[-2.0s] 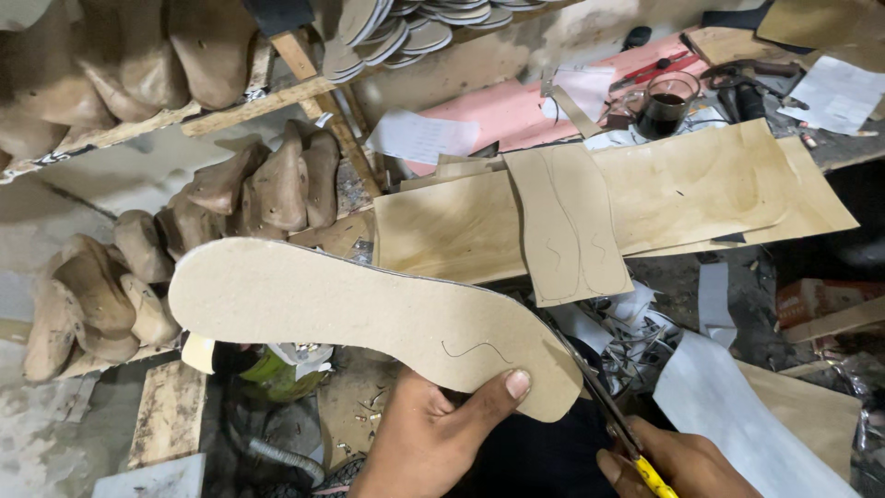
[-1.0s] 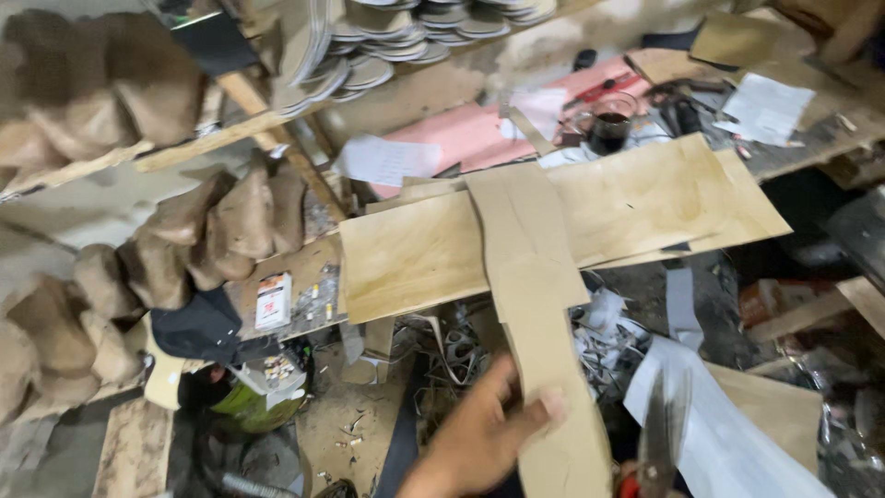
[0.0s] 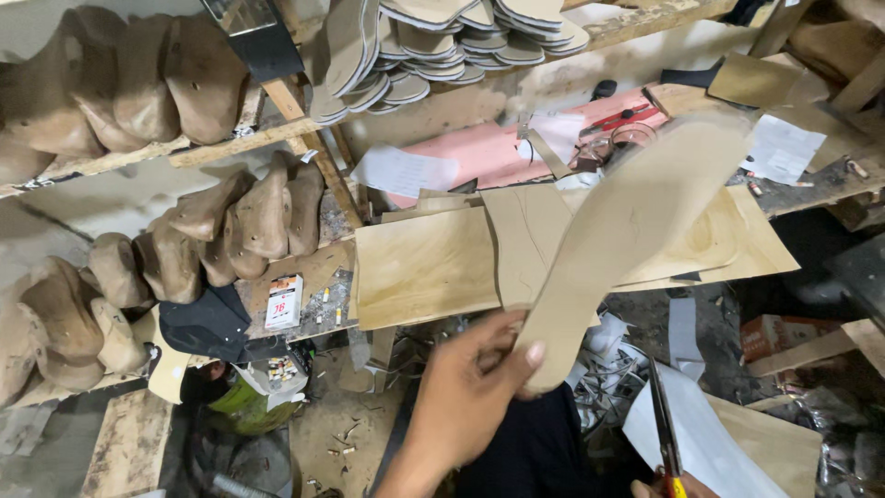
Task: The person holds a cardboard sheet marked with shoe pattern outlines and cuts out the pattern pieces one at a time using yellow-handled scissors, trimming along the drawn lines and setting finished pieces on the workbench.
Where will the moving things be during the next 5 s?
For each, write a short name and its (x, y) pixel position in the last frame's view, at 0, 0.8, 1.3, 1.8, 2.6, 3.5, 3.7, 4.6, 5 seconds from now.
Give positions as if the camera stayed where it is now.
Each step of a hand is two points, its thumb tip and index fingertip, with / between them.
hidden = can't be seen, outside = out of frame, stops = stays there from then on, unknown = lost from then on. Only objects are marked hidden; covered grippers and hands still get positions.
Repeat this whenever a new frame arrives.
yellow-handled scissors: (669, 454) (692, 482) (647, 482) (600, 483) (671, 391) (590, 488) outside outside outside
cardboard piece with insole outline: hidden hidden hidden (408, 425) (494, 375) (206, 156) (283, 187) (326, 219) (288, 253)
left hand: (532, 356)/(527, 318) (418, 358)/(424, 359) (461, 414)/(458, 419) (394, 433)/(383, 416) outside/(468, 469) (322, 354)/(338, 279) (380, 396)/(376, 302) (410, 434)/(397, 351) (393, 426)/(368, 342)
right hand: (624, 466)/(639, 467) (627, 494)/(642, 482) unknown

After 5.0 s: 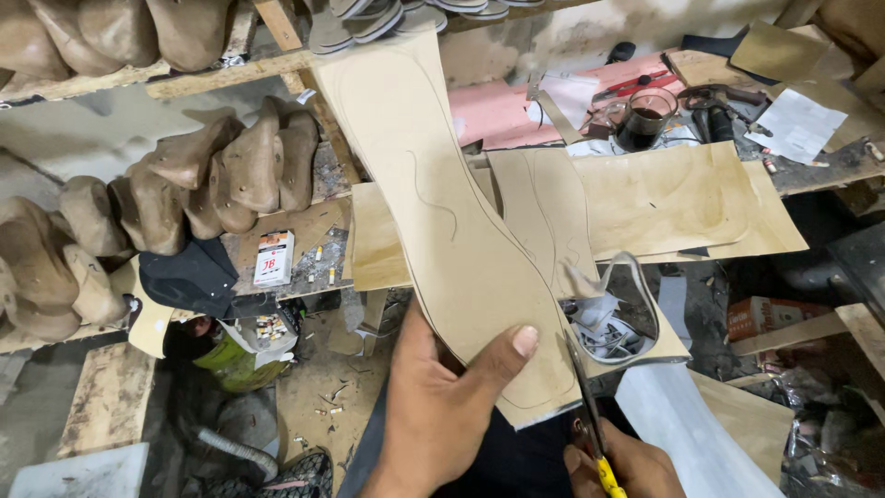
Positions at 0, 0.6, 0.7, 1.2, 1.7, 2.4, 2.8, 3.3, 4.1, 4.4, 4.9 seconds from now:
yellow-handled scissors: (590, 422) (595, 432) (592, 434) (591, 432) (596, 445) (587, 449) (600, 441) (594, 402) (579, 399) (574, 398) (572, 417)
cardboard piece with insole outline: (449, 228) (472, 262) (471, 262) (480, 303) (495, 315) (506, 354) (547, 373) (550, 379) (569, 426) (565, 428) (555, 434)
left hand: (532, 343)/(500, 291) (544, 366)/(512, 309) (543, 366)/(511, 307) (542, 375)/(505, 307) (530, 373)/(508, 310) (521, 363)/(519, 326) (549, 374)/(544, 334) (560, 385)/(558, 345) (545, 377)/(536, 346) (545, 378)/(535, 346) (532, 359)/(526, 331)
right hand: (576, 449)/(576, 428) (573, 459)/(564, 404) (572, 462)/(563, 408) (581, 473)/(567, 405) (595, 461)/(583, 451) (601, 485)/(581, 455) (598, 487)/(579, 448) (600, 474)/(589, 437) (590, 478)/(574, 441) (587, 479)/(570, 443) (580, 475)/(563, 443)

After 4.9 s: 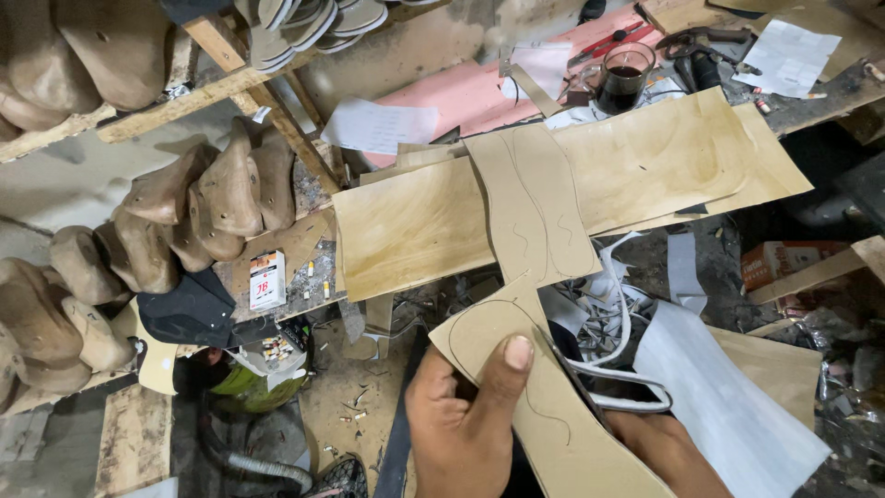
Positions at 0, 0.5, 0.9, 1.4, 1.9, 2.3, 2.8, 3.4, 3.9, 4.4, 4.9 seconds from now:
yellow-handled scissors: (586, 394) (608, 412) (604, 403) (617, 405) (637, 421) (649, 427) (665, 439) (674, 429) (628, 401) (645, 399) (653, 400)
cardboard piece with insole outline: (560, 422) (574, 435) (562, 449) (529, 454) (491, 463) (467, 470) (462, 475) (474, 479) (372, 335) (364, 337) (355, 244)
left hand: (527, 351)/(520, 322) (557, 362)/(557, 339) (550, 351)/(551, 339) (557, 360)/(562, 348) (562, 385)/(565, 373) (564, 403)/(562, 389) (569, 425)/(555, 406) (557, 430)/(547, 393) (558, 336)/(507, 299) (574, 339)/(526, 296) (563, 333)/(531, 278)
right hand: (601, 451)/(581, 420) (604, 444)/(577, 366) (602, 436)/(590, 384) (598, 441)/(584, 400) (626, 459)/(631, 446) (653, 464)/(668, 466) (682, 478)/(684, 458) (702, 490)/(696, 448) (585, 416)/(580, 390) (599, 415)/(586, 371) (613, 431)/(612, 398)

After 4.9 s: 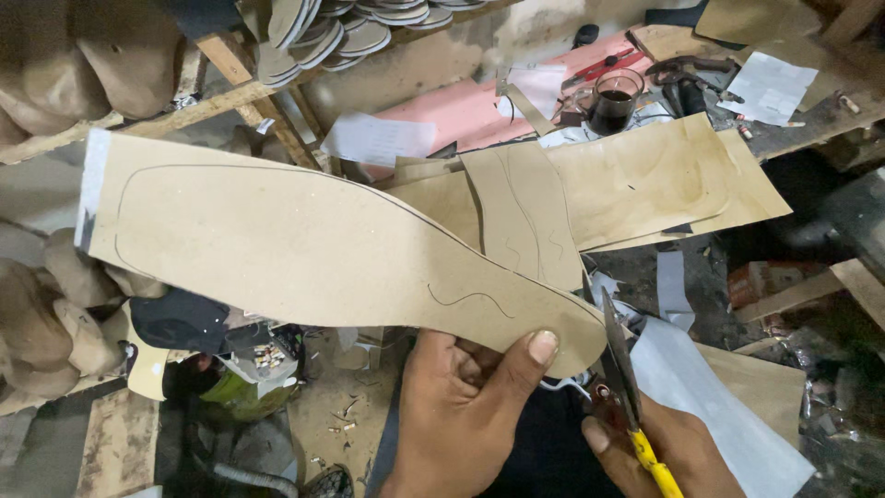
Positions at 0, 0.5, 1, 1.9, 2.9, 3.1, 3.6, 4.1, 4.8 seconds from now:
yellow-handled scissors: (629, 408) (622, 416) (618, 419) (613, 423) (562, 385) (553, 384) (546, 384) (556, 428) (562, 424)
cardboard piece with insole outline: (353, 256) (365, 199) (420, 217) (456, 287) (462, 347) (455, 351) (457, 372) (447, 385) (462, 412)
left hand: (540, 342)/(513, 291) (526, 346)/(511, 306) (540, 375)/(535, 338) (536, 371)/(523, 333) (507, 380)/(487, 339) (500, 383)/(477, 342) (475, 382)/(447, 340) (451, 382)/(426, 346) (452, 380)/(433, 333)
right hand: (591, 438)/(591, 407) (610, 452)/(609, 434) (597, 450)/(594, 430) (603, 464)/(574, 405) (567, 444)/(547, 392) (569, 446)/(548, 398) (544, 435)/(526, 387) (550, 449)/(533, 410) (564, 451)/(544, 423)

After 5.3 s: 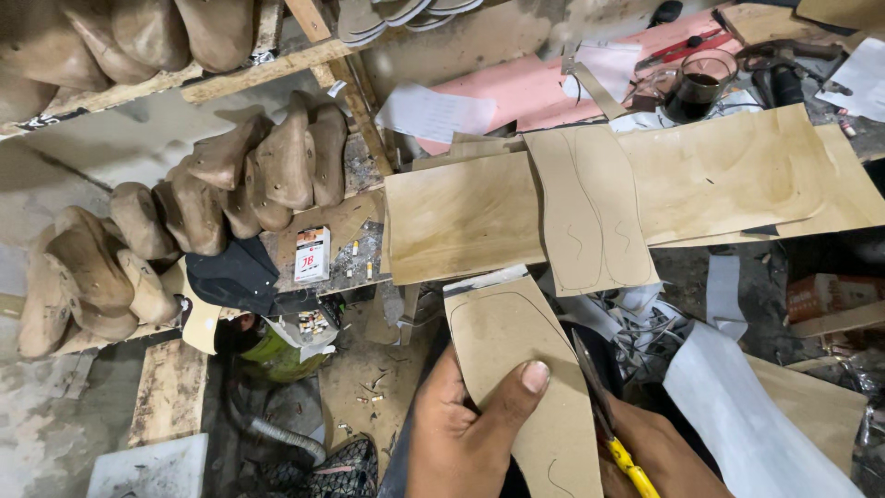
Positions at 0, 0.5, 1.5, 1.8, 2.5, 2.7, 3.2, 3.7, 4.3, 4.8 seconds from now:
yellow-handled scissors: (606, 422) (609, 422) (611, 424) (620, 421) (654, 437) (660, 437) (637, 388) (615, 383) (620, 391) (626, 405)
cardboard piece with insole outline: (539, 422) (540, 421) (547, 448) (550, 463) (521, 473) (513, 472) (444, 377) (422, 389) (401, 367) (371, 319)
left hand: (534, 370)/(524, 328) (538, 366)/(527, 324) (552, 372)/(556, 349) (575, 398)/(580, 364) (580, 425)/(583, 399) (575, 427)/(576, 397) (544, 359)/(520, 287) (532, 346)/(520, 315) (520, 349)/(515, 317) (499, 349)/(496, 326)
right hand: (600, 441)/(569, 376) (599, 457)/(581, 412) (595, 449)/(575, 394) (603, 454)/(578, 389) (640, 469)/(641, 454) (653, 470)/(659, 462) (598, 420)/(608, 412) (574, 401)/(562, 369) (580, 408)/(579, 394) (597, 436)/(599, 408)

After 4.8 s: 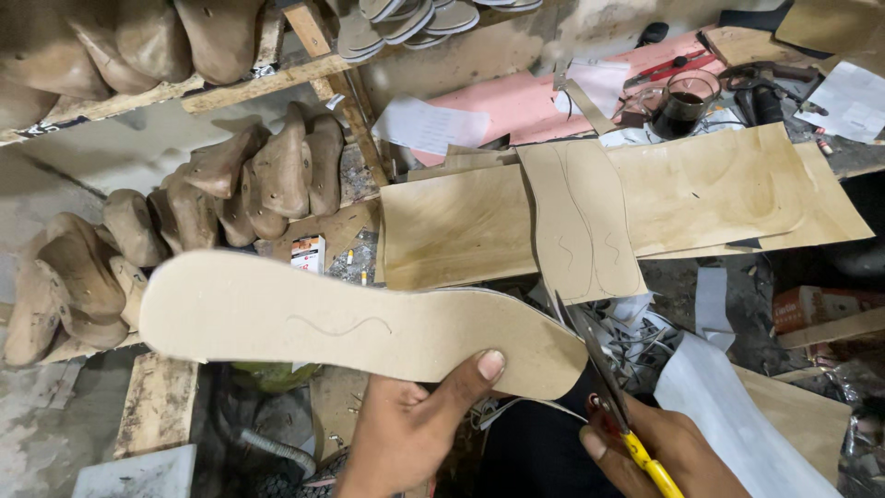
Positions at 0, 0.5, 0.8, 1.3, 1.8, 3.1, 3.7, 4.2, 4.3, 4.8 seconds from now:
yellow-handled scissors: (615, 412) (606, 420) (581, 410) (623, 393) (614, 378) (630, 401) (617, 416) (748, 399) (749, 393) (722, 427)
cardboard piece with insole outline: (366, 326) (365, 297) (385, 310) (501, 397) (544, 406) (466, 309) (434, 252) (697, 93) outside hidden
left hand: (491, 355)/(488, 333) (474, 356)/(478, 336) (466, 386)/(472, 364) (504, 328)/(516, 305) (565, 354)/(568, 330) (565, 355)/(487, 283) (541, 348)/(495, 285) (635, 238)/(623, 183) (654, 109)/(643, 57) (595, 367)/(586, 328)
right hand: (587, 444)/(589, 416) (588, 453)/(601, 442) (566, 444)/(573, 432) (591, 415)/(600, 395) (591, 391)/(591, 381) (652, 410)/(644, 375) (644, 433)/(633, 395) (692, 415)/(703, 396) (687, 415)/(705, 397) (705, 461)/(731, 434)

